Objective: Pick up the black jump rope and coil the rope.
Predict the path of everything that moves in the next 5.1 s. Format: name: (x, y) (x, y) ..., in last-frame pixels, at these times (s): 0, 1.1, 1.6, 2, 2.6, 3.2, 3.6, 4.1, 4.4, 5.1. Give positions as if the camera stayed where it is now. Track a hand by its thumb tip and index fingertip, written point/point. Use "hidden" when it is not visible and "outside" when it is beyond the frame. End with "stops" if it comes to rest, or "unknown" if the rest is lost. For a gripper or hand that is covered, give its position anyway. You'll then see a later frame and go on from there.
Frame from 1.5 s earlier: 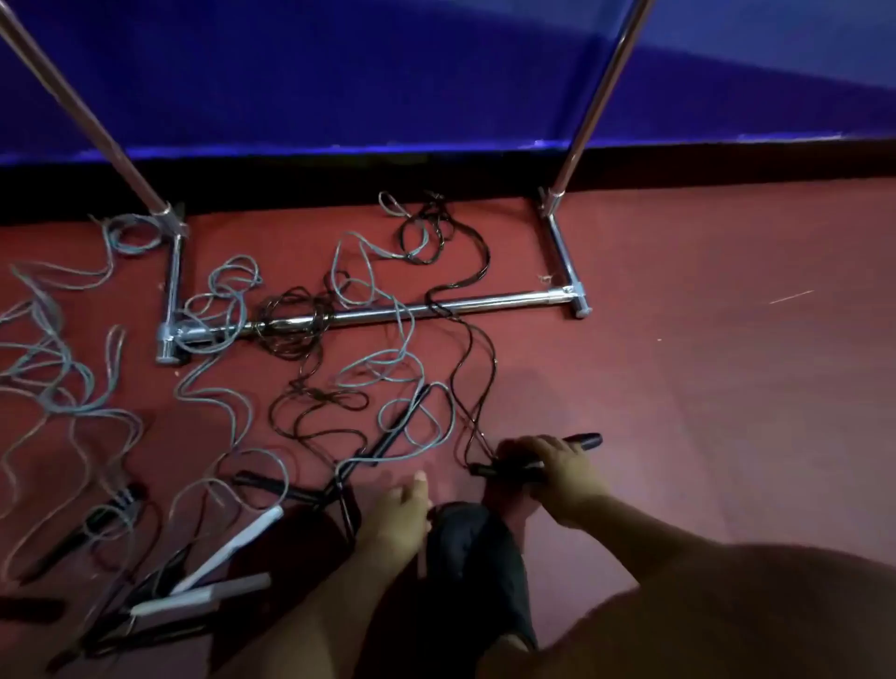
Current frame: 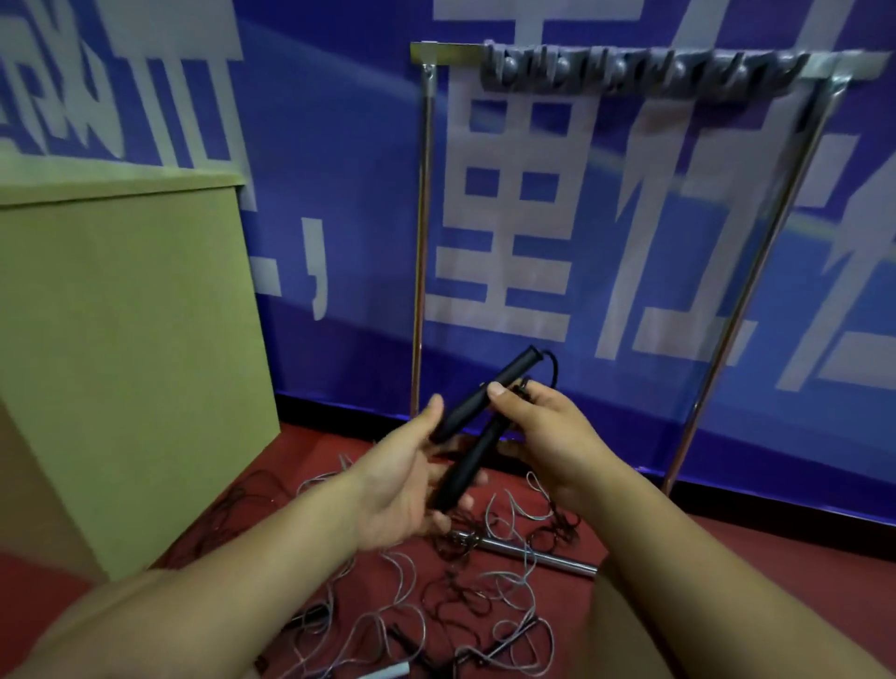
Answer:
black jump rope with thick black handles: (480, 427) (453, 467) (466, 451) (445, 453) (440, 463) (445, 436) (398, 427) (412, 477) (458, 496) (459, 516)
left hand: (443, 395)/(484, 450) (448, 455)/(440, 448) (460, 443)/(454, 445) (469, 446)/(485, 455) (459, 449)/(461, 458) (467, 427)/(469, 436) (418, 430)/(412, 439) (418, 497)/(411, 499) (464, 496)/(460, 507) (464, 473)/(492, 522)
right hand: (487, 388)/(480, 397) (480, 445)/(476, 479) (496, 435)/(480, 471) (482, 446)/(466, 480) (460, 491)/(445, 511) (467, 479)/(449, 484) (448, 526)/(480, 548) (493, 496)/(532, 503) (512, 449)/(517, 468) (499, 444)/(493, 462)

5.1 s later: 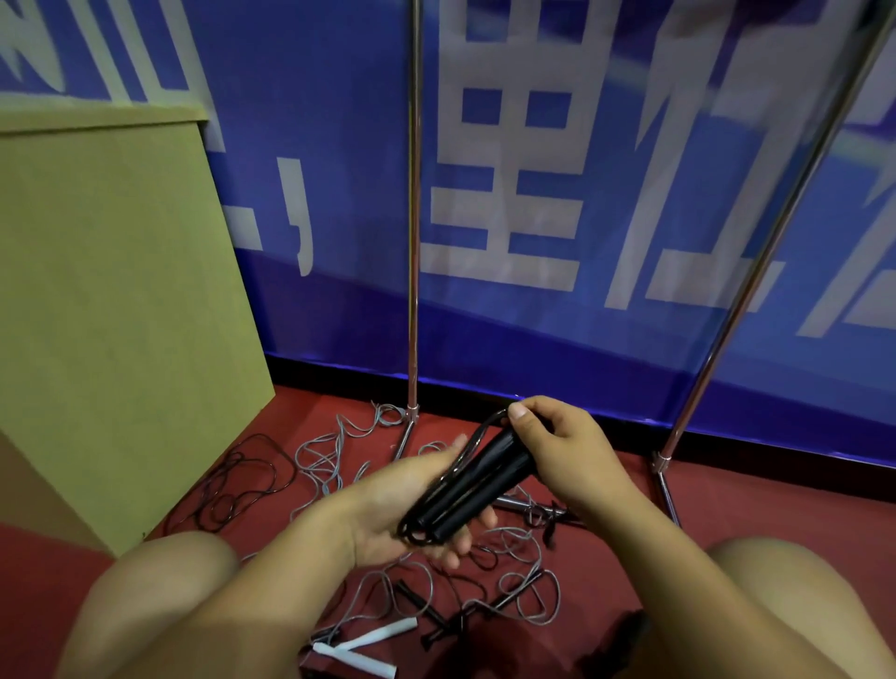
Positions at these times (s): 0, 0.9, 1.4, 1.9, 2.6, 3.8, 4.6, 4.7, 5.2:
black jump rope with thick black handles: (469, 484) (482, 500) (480, 481) (449, 430) (437, 403) (503, 525) (427, 399) (426, 398) (437, 431)
left hand: (474, 438)/(506, 490) (479, 497)/(502, 501) (466, 448)/(510, 502) (469, 455)/(482, 443) (445, 422)/(455, 427) (502, 551)/(494, 544) (430, 412)/(444, 415) (425, 410)/(439, 417) (438, 444)/(433, 464)
right hand: (512, 404)/(505, 424) (526, 391)/(554, 436) (525, 436)/(527, 437) (501, 445)/(506, 455) (546, 410)/(558, 438) (497, 454)/(520, 455) (489, 461)/(507, 459) (502, 459)/(523, 460) (498, 464)/(500, 476)

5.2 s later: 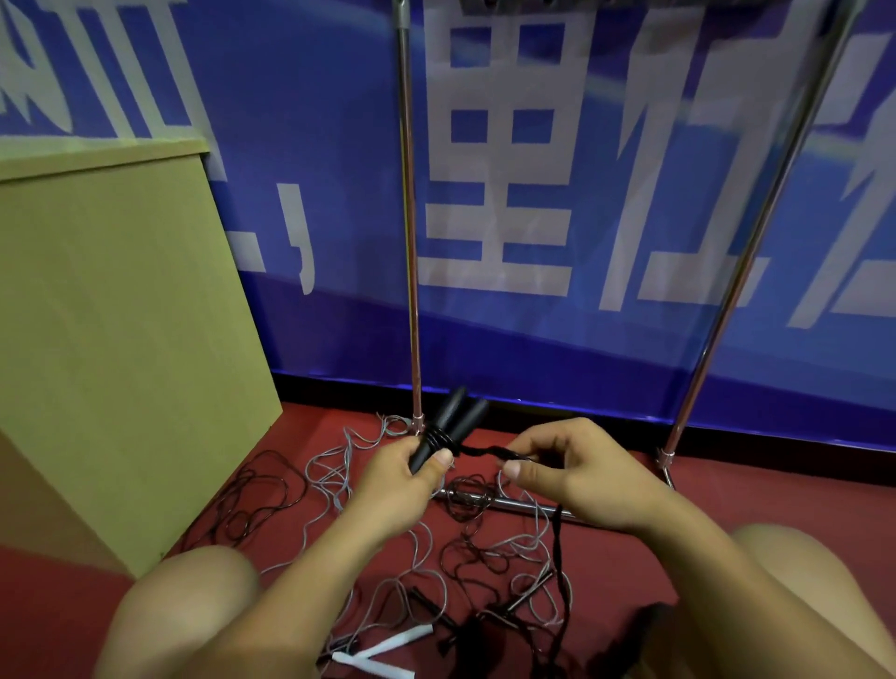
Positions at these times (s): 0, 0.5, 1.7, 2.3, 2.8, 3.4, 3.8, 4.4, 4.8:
black jump rope with thick black handles: (442, 437) (502, 502) (443, 415) (430, 417) (486, 485) (517, 526) (504, 493) (452, 419) (427, 423)
left hand: (444, 450)/(440, 469) (495, 527)/(473, 529) (445, 432)/(456, 437) (427, 432)/(430, 454) (474, 505)/(458, 516) (497, 545)/(499, 543) (493, 516)/(506, 516) (447, 441)/(455, 458) (421, 436)/(423, 457)
right hand: (500, 465)/(503, 476) (505, 456)/(508, 467) (498, 445)/(508, 448) (520, 452)/(524, 454) (511, 452)/(506, 443) (504, 456)/(515, 450) (503, 432)/(518, 469) (502, 436)/(509, 458) (511, 445)/(524, 454)

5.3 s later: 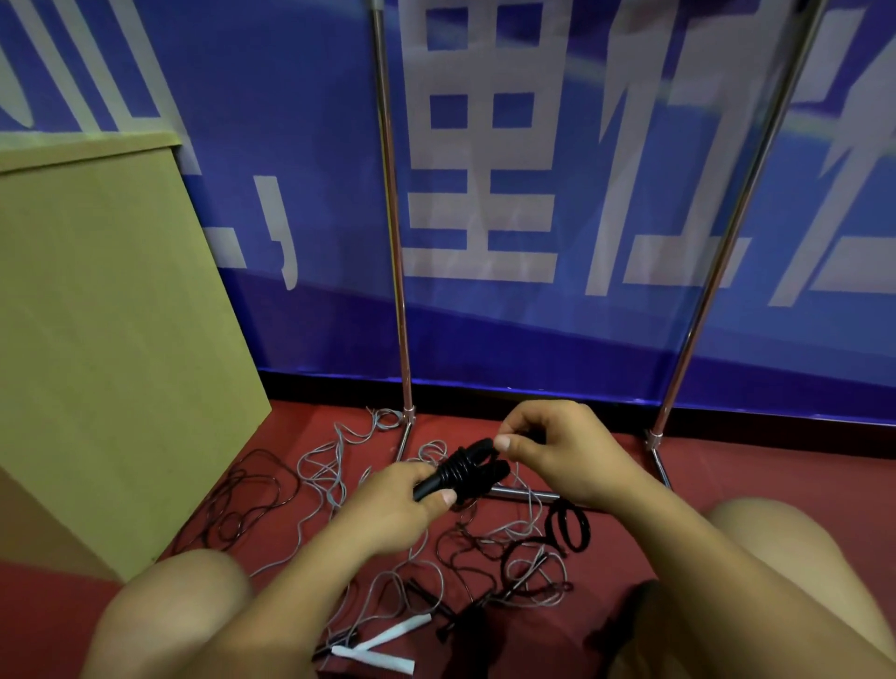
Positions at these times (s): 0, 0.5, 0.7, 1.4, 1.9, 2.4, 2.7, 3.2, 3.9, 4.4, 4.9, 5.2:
black jump rope with thick black handles: (465, 473) (499, 496) (502, 501) (466, 417) (419, 393) (406, 397) (422, 406) (504, 472) (503, 464) (490, 427) (437, 393) (437, 399)
left hand: (451, 490)/(437, 502) (479, 514)/(475, 518) (479, 519)/(489, 520) (458, 442)/(471, 436) (415, 416)/(427, 429) (403, 416)/(412, 431) (412, 423)/(419, 440) (487, 486)/(474, 500) (482, 481)/(492, 488) (479, 452)/(488, 451) (426, 419)/(437, 428) (426, 421)/(436, 416)
right hand: (496, 438)/(499, 444) (499, 430)/(507, 434) (499, 428)/(514, 439) (499, 419)/(491, 448) (499, 437)/(510, 444) (509, 407)/(517, 421) (500, 420)/(506, 429) (512, 407)/(515, 417) (509, 400)/(517, 411) (480, 429)/(471, 450) (459, 464)/(444, 464) (463, 461)/(468, 478)

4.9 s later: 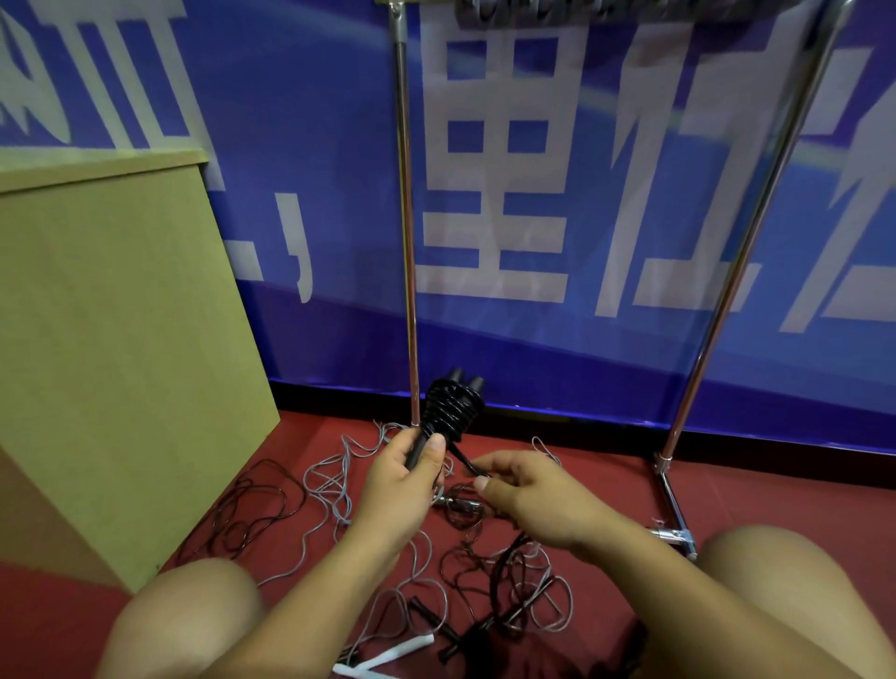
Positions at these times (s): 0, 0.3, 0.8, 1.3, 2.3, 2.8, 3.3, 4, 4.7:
black jump rope with thick black handles: (449, 409) (449, 415) (465, 437) (499, 501) (512, 474) (452, 405) (431, 418) (505, 502) (538, 520)
left hand: (438, 435)/(448, 444) (437, 437)/(447, 432) (450, 457)/(445, 460) (488, 513)/(475, 511) (488, 487)/(491, 493) (434, 427)/(448, 432) (418, 431)/(425, 457) (494, 517)/(477, 522) (515, 528)/(504, 537)
right hand: (470, 480)/(455, 480) (473, 477)/(478, 495) (487, 486)/(499, 501) (491, 458)/(508, 463) (501, 457)/(502, 470) (484, 467)/(487, 481) (487, 481)/(499, 489) (497, 457)/(502, 461) (510, 454)/(537, 448)

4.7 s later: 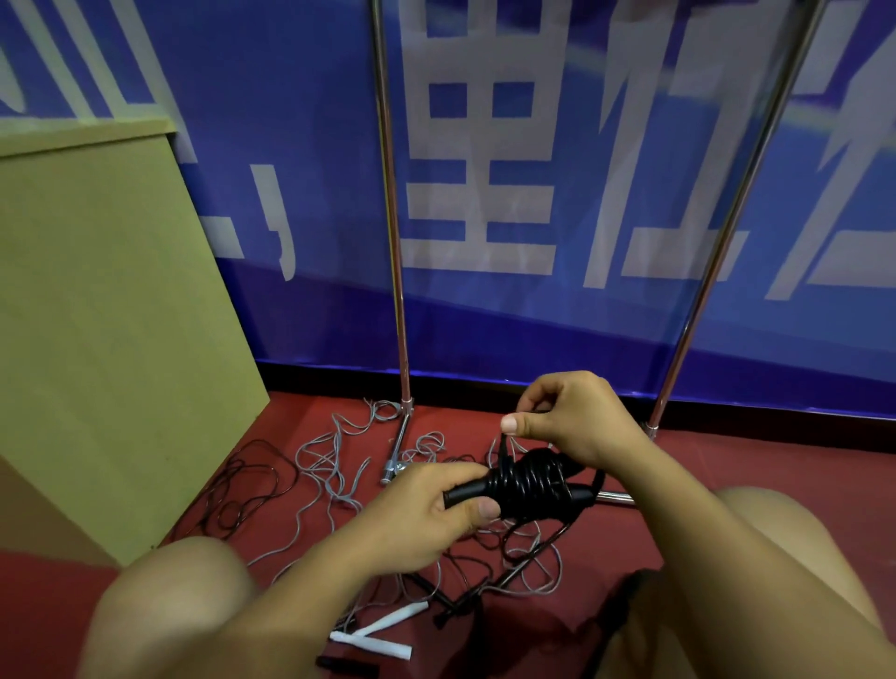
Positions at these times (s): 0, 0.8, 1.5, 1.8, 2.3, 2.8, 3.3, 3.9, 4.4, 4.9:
black jump rope with thick black handles: (525, 489) (462, 394) (432, 405) (467, 434) (503, 475) (502, 461) (470, 407) (466, 417) (457, 450) (483, 479)
left hand: (502, 496)/(492, 505) (439, 414)/(455, 424) (420, 419)/(402, 431) (444, 444)/(435, 453) (477, 477)/(470, 479) (466, 444)/(475, 463) (432, 406)/(450, 424) (438, 415)/(422, 435) (457, 435)/(434, 443) (460, 446)/(456, 459)
right hand: (497, 425)/(524, 418) (463, 451)/(489, 476) (476, 444)/(488, 469) (492, 410)/(488, 422) (495, 404)/(502, 408) (494, 416)/(509, 431) (464, 449)/(479, 474) (460, 475)/(457, 476) (464, 458)/(458, 455) (474, 431)/(485, 448)

